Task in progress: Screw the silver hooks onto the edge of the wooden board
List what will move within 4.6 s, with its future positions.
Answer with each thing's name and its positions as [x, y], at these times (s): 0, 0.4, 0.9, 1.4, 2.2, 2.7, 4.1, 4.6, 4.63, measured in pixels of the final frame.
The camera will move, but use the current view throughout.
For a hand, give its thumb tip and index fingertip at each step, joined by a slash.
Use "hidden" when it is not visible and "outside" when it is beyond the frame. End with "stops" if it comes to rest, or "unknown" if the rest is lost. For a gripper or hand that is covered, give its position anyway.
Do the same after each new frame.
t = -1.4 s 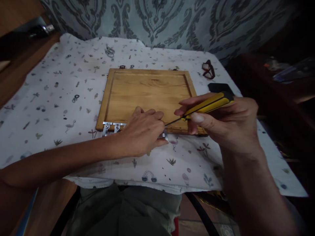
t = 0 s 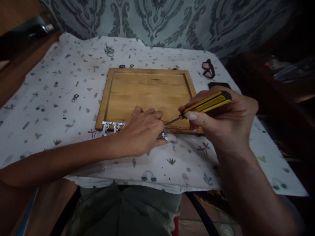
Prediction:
right hand: [180, 112]/[188, 108] [185, 112]/[187, 107] [183, 113]/[186, 108] [187, 111]/[187, 103] [183, 111]/[189, 107] [183, 111]/[192, 106] [195, 104]/[200, 103] [192, 105]/[195, 105] [192, 105]/[195, 104]

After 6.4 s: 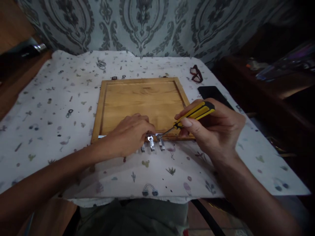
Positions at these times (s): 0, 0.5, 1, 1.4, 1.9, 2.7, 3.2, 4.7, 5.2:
yellow and black screwdriver: [190, 117] [189, 115] [190, 115] [187, 117] [188, 116] [190, 114] [191, 113] [201, 115] [200, 113]
left hand: [145, 131]/[154, 140] [102, 87]/[99, 82] [97, 81]/[93, 76] [97, 78]/[93, 73] [97, 77]/[93, 73] [99, 78]/[96, 74] [98, 75]/[94, 71] [161, 136]/[161, 138] [164, 136]/[161, 140]
right hand: [177, 120]/[184, 121] [178, 120]/[180, 117] [180, 111]/[181, 115] [177, 118]/[178, 118] [181, 111]/[181, 118] [178, 116]/[183, 119] [180, 111]/[183, 118] [195, 117]/[193, 121] [192, 116]/[195, 124]

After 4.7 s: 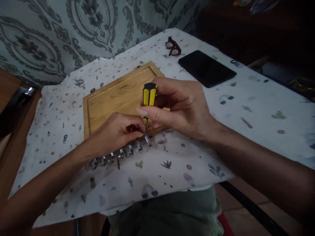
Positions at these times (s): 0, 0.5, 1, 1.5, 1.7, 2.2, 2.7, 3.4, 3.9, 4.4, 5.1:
left hand: [142, 133]/[144, 135] [145, 132]/[146, 137] [145, 132]/[147, 136] [146, 133]/[148, 136] [147, 133]/[148, 136] [148, 133]/[147, 136] [147, 135]/[148, 136] [148, 134]/[148, 131] [149, 133]/[149, 131] [150, 155]/[140, 131] [155, 150]/[139, 136]
right hand: [135, 112]/[150, 113] [136, 110]/[152, 114] [139, 109]/[159, 114] [138, 107]/[163, 114] [138, 107]/[164, 114] [139, 107]/[160, 112] [138, 109]/[161, 114] [138, 116]/[162, 115] [135, 115]/[158, 116] [132, 123]/[147, 117] [129, 124]/[146, 118]

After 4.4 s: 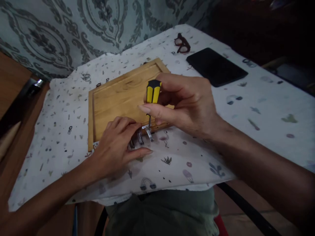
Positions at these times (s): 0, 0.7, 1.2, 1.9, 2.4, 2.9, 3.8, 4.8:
yellow and black screwdriver: [152, 100] [150, 101] [148, 101] [152, 96] [151, 100] [149, 99] [155, 93] [137, 106]
left hand: [151, 150]/[143, 126] [156, 145]/[142, 131] [156, 143]/[142, 134] [155, 142]/[143, 134] [156, 143]/[143, 135] [155, 143]/[143, 136] [152, 141]/[144, 133] [156, 142]/[145, 135]
right hand: [136, 113]/[151, 110] [132, 116]/[150, 111] [133, 112]/[146, 109] [140, 98]/[146, 100] [140, 102]/[144, 103] [136, 101]/[145, 102] [136, 110]/[149, 103] [142, 99]/[131, 87]

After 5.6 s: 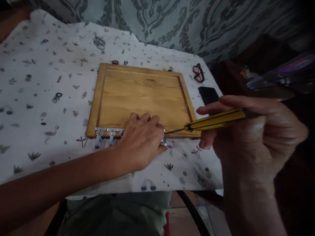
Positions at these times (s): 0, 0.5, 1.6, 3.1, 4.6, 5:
yellow and black screwdriver: [212, 123] [210, 124] [208, 125] [209, 131] [208, 126] [207, 128]
right hand: [242, 119]/[232, 100] [246, 119]/[229, 98] [242, 123]/[235, 99] [225, 137]/[233, 115] [234, 123]/[233, 102] [219, 125]/[230, 114]

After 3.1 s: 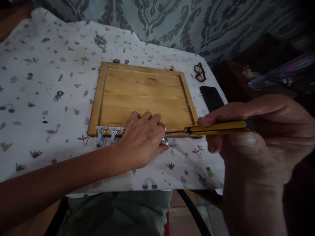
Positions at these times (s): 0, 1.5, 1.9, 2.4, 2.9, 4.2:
yellow and black screwdriver: [212, 128] [211, 123] stops
right hand: [229, 134]/[236, 112] [238, 120]/[237, 99] [223, 123]/[233, 111] [219, 125]/[224, 104] [207, 120]/[236, 105] [197, 124]/[212, 111]

